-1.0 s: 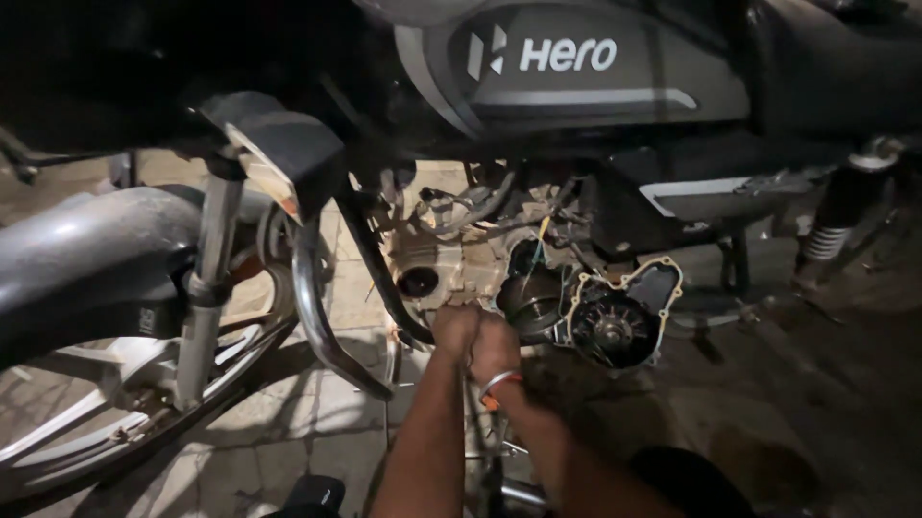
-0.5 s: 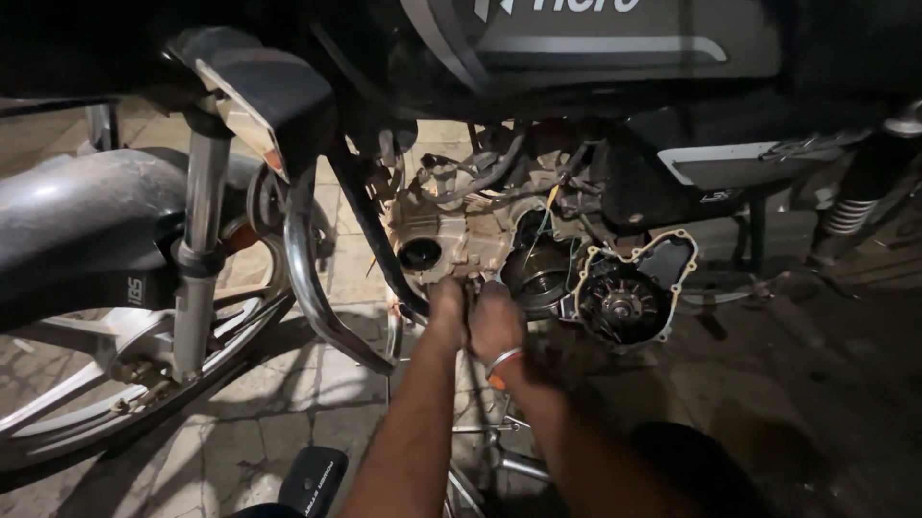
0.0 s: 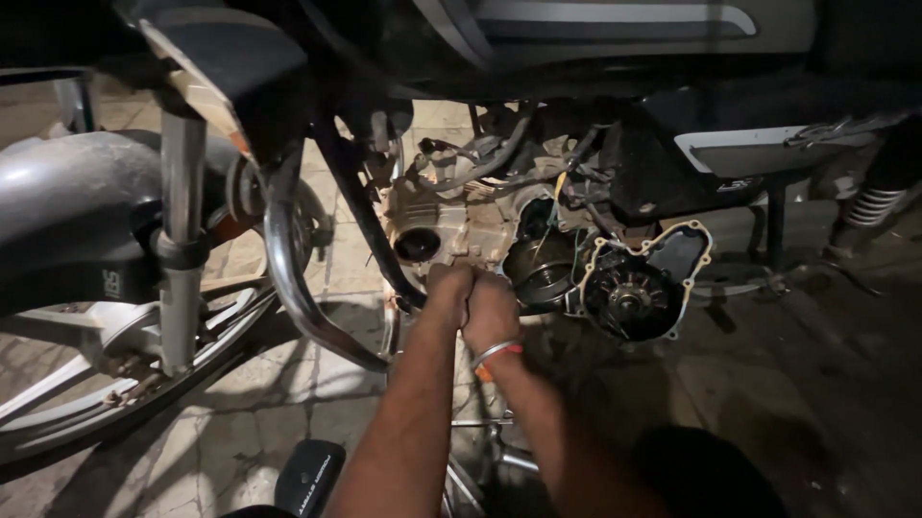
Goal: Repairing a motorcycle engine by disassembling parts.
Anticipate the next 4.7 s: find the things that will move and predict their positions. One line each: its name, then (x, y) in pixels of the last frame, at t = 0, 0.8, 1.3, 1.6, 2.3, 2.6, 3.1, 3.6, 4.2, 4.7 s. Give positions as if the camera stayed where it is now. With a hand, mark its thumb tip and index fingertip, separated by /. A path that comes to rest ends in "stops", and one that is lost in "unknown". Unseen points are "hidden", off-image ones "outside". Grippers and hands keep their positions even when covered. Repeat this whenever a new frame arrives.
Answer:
thin green wire: (550, 219) (550, 219) (550, 219) (550, 219) (550, 219) (550, 219) (550, 219) (550, 219) (550, 219) (509, 215)
left hand: (468, 270)/(473, 272) (474, 263)/(466, 275) (477, 264)/(473, 278) (474, 264)/(463, 275) (478, 271)/(471, 274) (473, 262)/(463, 272) (471, 258)/(455, 266) (470, 255)/(458, 262) (498, 220)/(495, 219) (499, 221)/(498, 216)
right hand: (460, 291)/(468, 283) (469, 298)/(475, 286) (474, 299)/(475, 290) (471, 292)/(474, 283) (469, 289)/(472, 279) (467, 290)/(471, 281) (469, 295)/(476, 278) (472, 296)/(480, 280) (526, 259)/(519, 241) (530, 220)/(506, 186)

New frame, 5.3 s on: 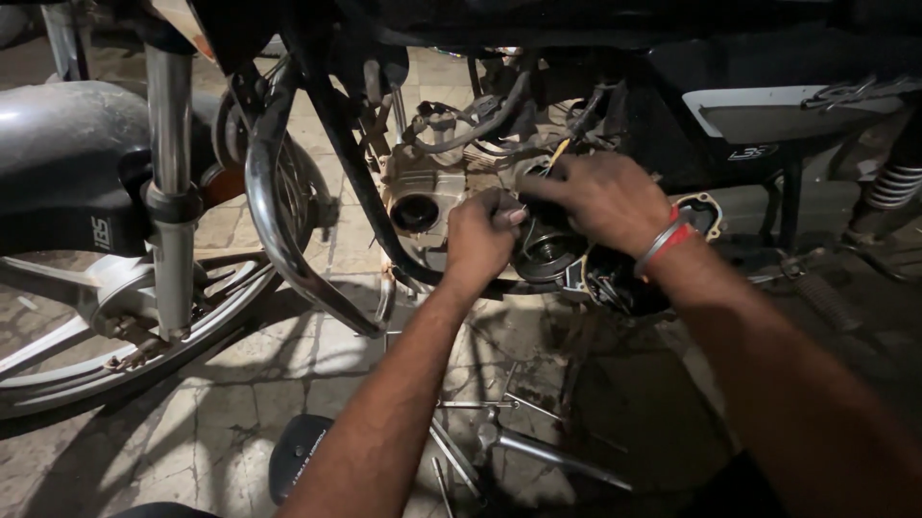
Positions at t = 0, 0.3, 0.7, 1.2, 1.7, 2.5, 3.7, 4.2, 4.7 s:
thin green wire: (530, 199) (528, 201) (526, 199) (525, 197) (527, 196) (545, 201) (551, 196) (549, 198) (571, 196)
left hand: (516, 215)/(514, 206) (514, 212)/(512, 207) (511, 211)/(509, 206) (511, 214)/(510, 208) (511, 210)/(509, 207) (552, 230)/(525, 231) (533, 216)/(535, 222) (531, 218)/(531, 221) (524, 265)/(486, 259)
right hand: (574, 195)/(526, 186) (560, 201)/(533, 171) (548, 188)/(540, 171) (549, 182)/(541, 169) (542, 179)/(543, 167) (558, 233)/(561, 194) (547, 211)/(558, 195) (545, 208)/(564, 195) (562, 239)/(561, 187)

